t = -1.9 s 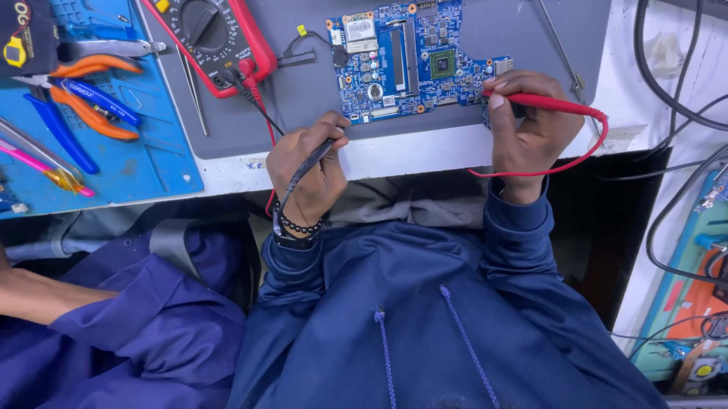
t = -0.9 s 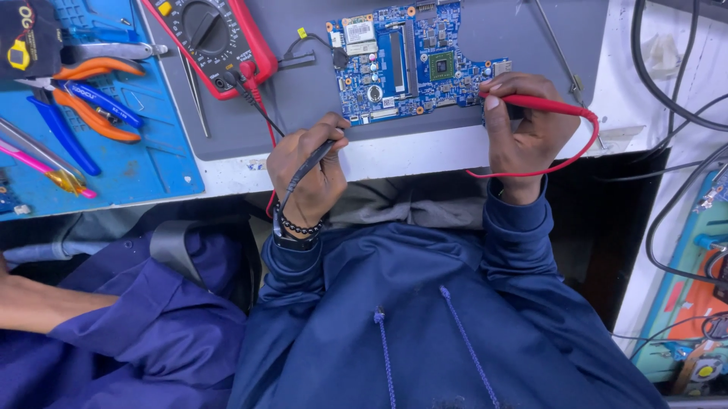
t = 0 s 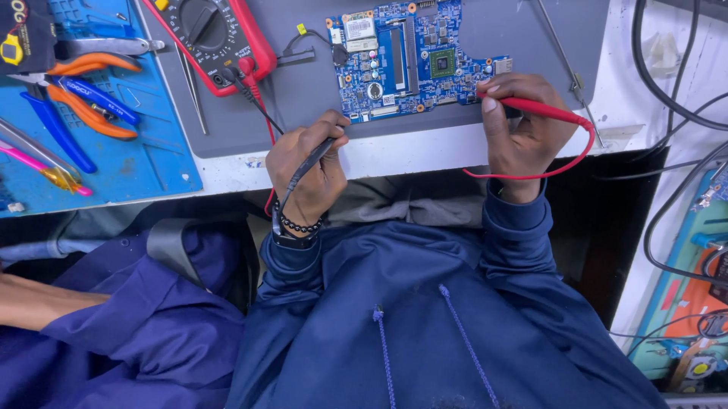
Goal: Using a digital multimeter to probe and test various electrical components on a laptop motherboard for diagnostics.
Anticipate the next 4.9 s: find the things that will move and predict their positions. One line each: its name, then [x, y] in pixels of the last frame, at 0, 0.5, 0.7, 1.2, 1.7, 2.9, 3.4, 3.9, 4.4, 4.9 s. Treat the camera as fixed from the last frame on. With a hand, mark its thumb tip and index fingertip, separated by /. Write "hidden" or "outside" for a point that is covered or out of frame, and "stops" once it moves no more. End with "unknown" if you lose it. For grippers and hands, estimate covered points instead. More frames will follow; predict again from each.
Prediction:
red multimeter probe: [530, 107] [526, 108] [524, 112] [522, 116] [558, 106] [565, 95] stops
right hand: [489, 91]/[494, 91] [487, 91]/[488, 93] [485, 94]/[487, 95] [484, 93]/[485, 98] [526, 86]/[529, 83] [534, 77]/[533, 79] stops

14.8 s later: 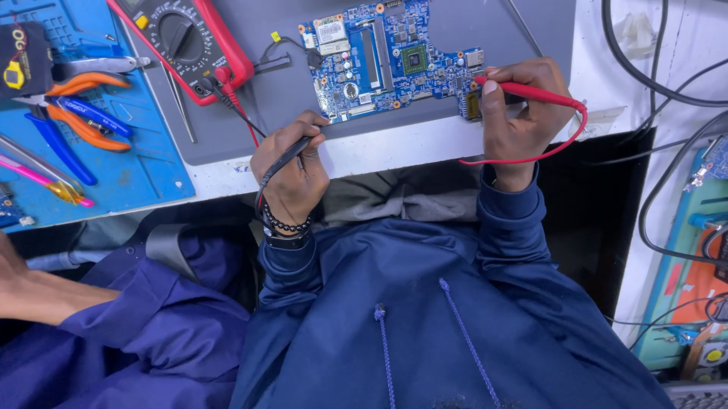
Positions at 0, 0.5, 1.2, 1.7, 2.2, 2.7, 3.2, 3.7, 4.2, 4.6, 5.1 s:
red multimeter probe: [527, 91] [528, 89] [502, 91] stops
right hand: [492, 76]/[497, 75] [495, 73]/[500, 72] [462, 80]/[469, 81] stops

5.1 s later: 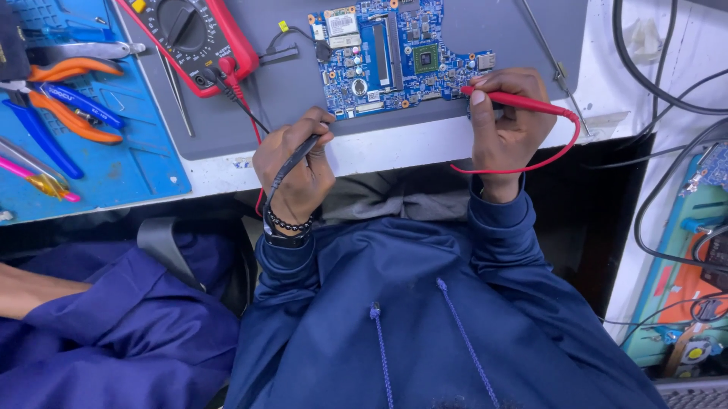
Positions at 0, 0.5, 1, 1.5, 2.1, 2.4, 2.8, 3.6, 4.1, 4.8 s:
red multimeter probe: [516, 101] [517, 101] [516, 100] [516, 100] [517, 98] [517, 98] [529, 101] [487, 103] [478, 102] [477, 103]
right hand: [478, 85]/[481, 85] [478, 84]/[481, 85] [478, 86]/[482, 83] [478, 85]/[481, 83] [480, 83]/[483, 82] [481, 85]/[484, 85] [492, 90]/[496, 87] [465, 86]/[477, 76] [451, 89]/[464, 83] [449, 90]/[462, 83]

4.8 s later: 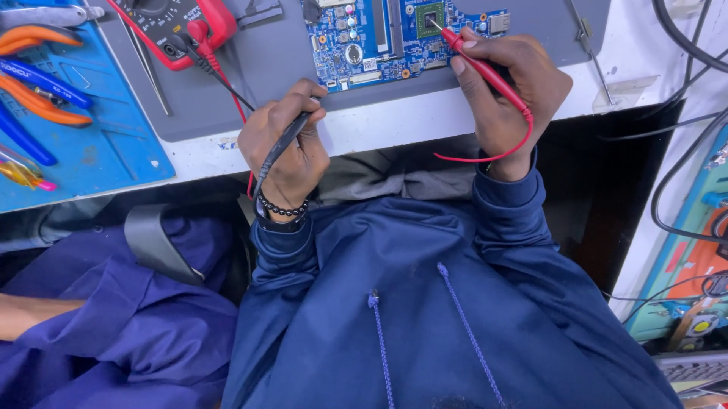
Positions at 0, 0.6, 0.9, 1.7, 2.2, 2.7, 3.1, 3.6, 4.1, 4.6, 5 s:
red multimeter probe: [485, 70] [484, 70] [484, 67] [481, 78] [485, 76] [486, 77] [485, 107] [457, 107] [463, 120] stops
right hand: [453, 56]/[469, 47] [451, 52]/[466, 49] [452, 54]/[468, 47] [450, 60]/[462, 57] [453, 59]/[466, 55] [454, 59]/[467, 55] [452, 93]/[463, 88] [422, 92]/[430, 89] [426, 93]/[436, 102] [428, 94]/[438, 105] [429, 94]/[440, 107]

